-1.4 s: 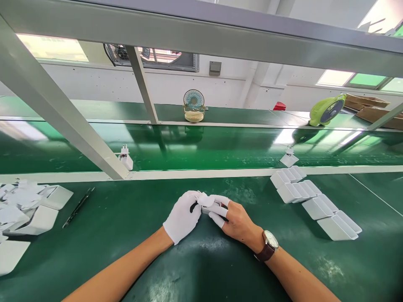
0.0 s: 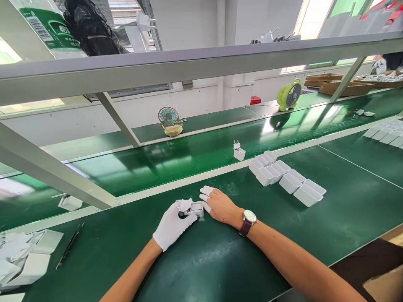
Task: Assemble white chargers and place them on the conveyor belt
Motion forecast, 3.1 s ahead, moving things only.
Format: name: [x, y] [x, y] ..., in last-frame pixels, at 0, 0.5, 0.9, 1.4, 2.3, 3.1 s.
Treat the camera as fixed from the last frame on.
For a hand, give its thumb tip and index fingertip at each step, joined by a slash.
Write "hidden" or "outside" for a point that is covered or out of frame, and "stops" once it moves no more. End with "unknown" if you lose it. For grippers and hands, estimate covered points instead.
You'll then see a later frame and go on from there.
white charger with plug cap: [194, 209] [184, 208] [176, 204] stops
left hand: [193, 214]/[193, 206] [188, 215]/[190, 204] [188, 213]/[188, 204] [190, 213]/[188, 204] [185, 208]/[185, 201] [193, 217]/[192, 196]
right hand: [206, 205]/[200, 198] [207, 211]/[191, 198] [200, 211]/[191, 196] [200, 210]/[190, 203] [201, 210]/[189, 206] [198, 199]/[199, 204]

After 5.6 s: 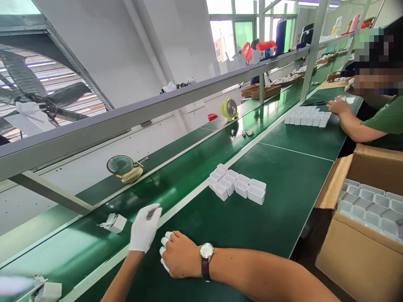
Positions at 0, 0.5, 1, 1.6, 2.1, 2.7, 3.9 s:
white charger housing: [221, 192] [220, 191] [166, 222] [155, 252] [154, 254] [150, 254] [142, 260]
left hand: [158, 210]/[157, 208] [227, 213]/[229, 202] [166, 221]/[158, 229] [145, 267]/[137, 253] [140, 268]/[139, 250] [147, 260]/[149, 247] [142, 262]/[134, 251]

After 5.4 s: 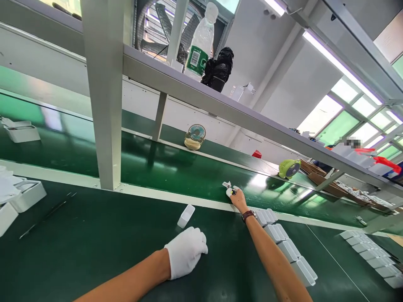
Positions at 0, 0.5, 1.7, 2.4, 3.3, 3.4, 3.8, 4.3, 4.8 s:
white charger housing: [186, 216] [186, 216] [189, 219] [192, 228] [196, 231] [198, 233] stops
circuit board with white plug cap: [229, 190] [222, 234] [220, 241] [230, 232] [226, 230] [224, 232] [223, 235] [220, 235] [218, 235]
left hand: [199, 252]/[204, 258] [200, 251]/[205, 257] [195, 231]/[194, 204] [194, 234]/[201, 213] [197, 238]/[206, 216] [198, 238]/[209, 218] [198, 239]/[210, 220] stops
right hand: [228, 188]/[231, 186] [220, 251]/[224, 230] [218, 250]/[211, 232] [221, 244]/[215, 237] [223, 243]/[225, 224] [221, 246]/[224, 227] [219, 249]/[220, 228] stops

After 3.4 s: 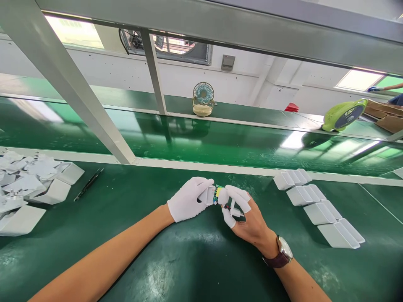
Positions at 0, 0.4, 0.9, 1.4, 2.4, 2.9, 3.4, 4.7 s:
circuit board with white plug cap: [222, 197] [221, 200] [219, 200] [218, 199] [218, 201] [209, 196] [210, 188] [206, 189]
left hand: [207, 200]/[214, 182] [208, 201]/[215, 184] [207, 201]/[215, 185] [208, 200]/[216, 186] [212, 204]/[217, 191] [207, 198]/[212, 188] [211, 196]/[210, 183] [209, 194]/[207, 188]
right hand: [229, 207]/[228, 191] [227, 210]/[224, 191] [226, 209]/[222, 191] [227, 209]/[222, 190] [221, 209]/[221, 189] [218, 214]/[218, 197] [217, 210]/[218, 190] [213, 209]/[211, 198]

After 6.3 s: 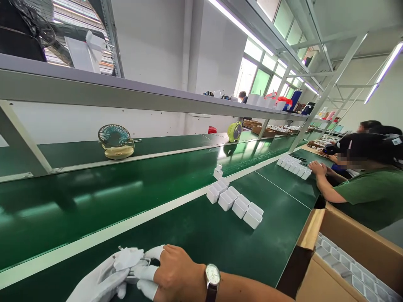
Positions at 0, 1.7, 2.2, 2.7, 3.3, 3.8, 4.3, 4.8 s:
white charger housing: [131, 271] [128, 269] [126, 261] [124, 277] [120, 272] [136, 266] [136, 271] [137, 271]
circuit board with white plug cap: [128, 258] [128, 255] [128, 243] [120, 265] [121, 260] hidden hidden hidden
right hand: [136, 298]/[140, 279] [136, 290]/[128, 276] [138, 269]/[116, 264] [137, 279]/[127, 262] [137, 280]/[118, 272] [143, 254]/[135, 259] [143, 257]/[133, 269] [142, 259]/[130, 274]

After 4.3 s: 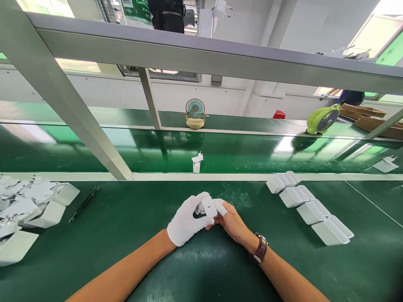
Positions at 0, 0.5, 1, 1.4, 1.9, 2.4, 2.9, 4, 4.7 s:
left hand: [209, 218]/[211, 201] [209, 218]/[209, 198] [210, 219]/[211, 199] [209, 213]/[211, 196] [203, 208]/[204, 190] [206, 208]/[204, 192] [205, 206]/[205, 193] [206, 210]/[205, 193] [204, 202]/[206, 195]
right hand: [215, 202]/[206, 205] [214, 202]/[204, 207] [213, 203]/[204, 205] [215, 207]/[209, 198] [214, 210]/[205, 200] [213, 212]/[206, 200] [213, 211]/[206, 200] [217, 198]/[205, 205] [214, 204]/[204, 207]

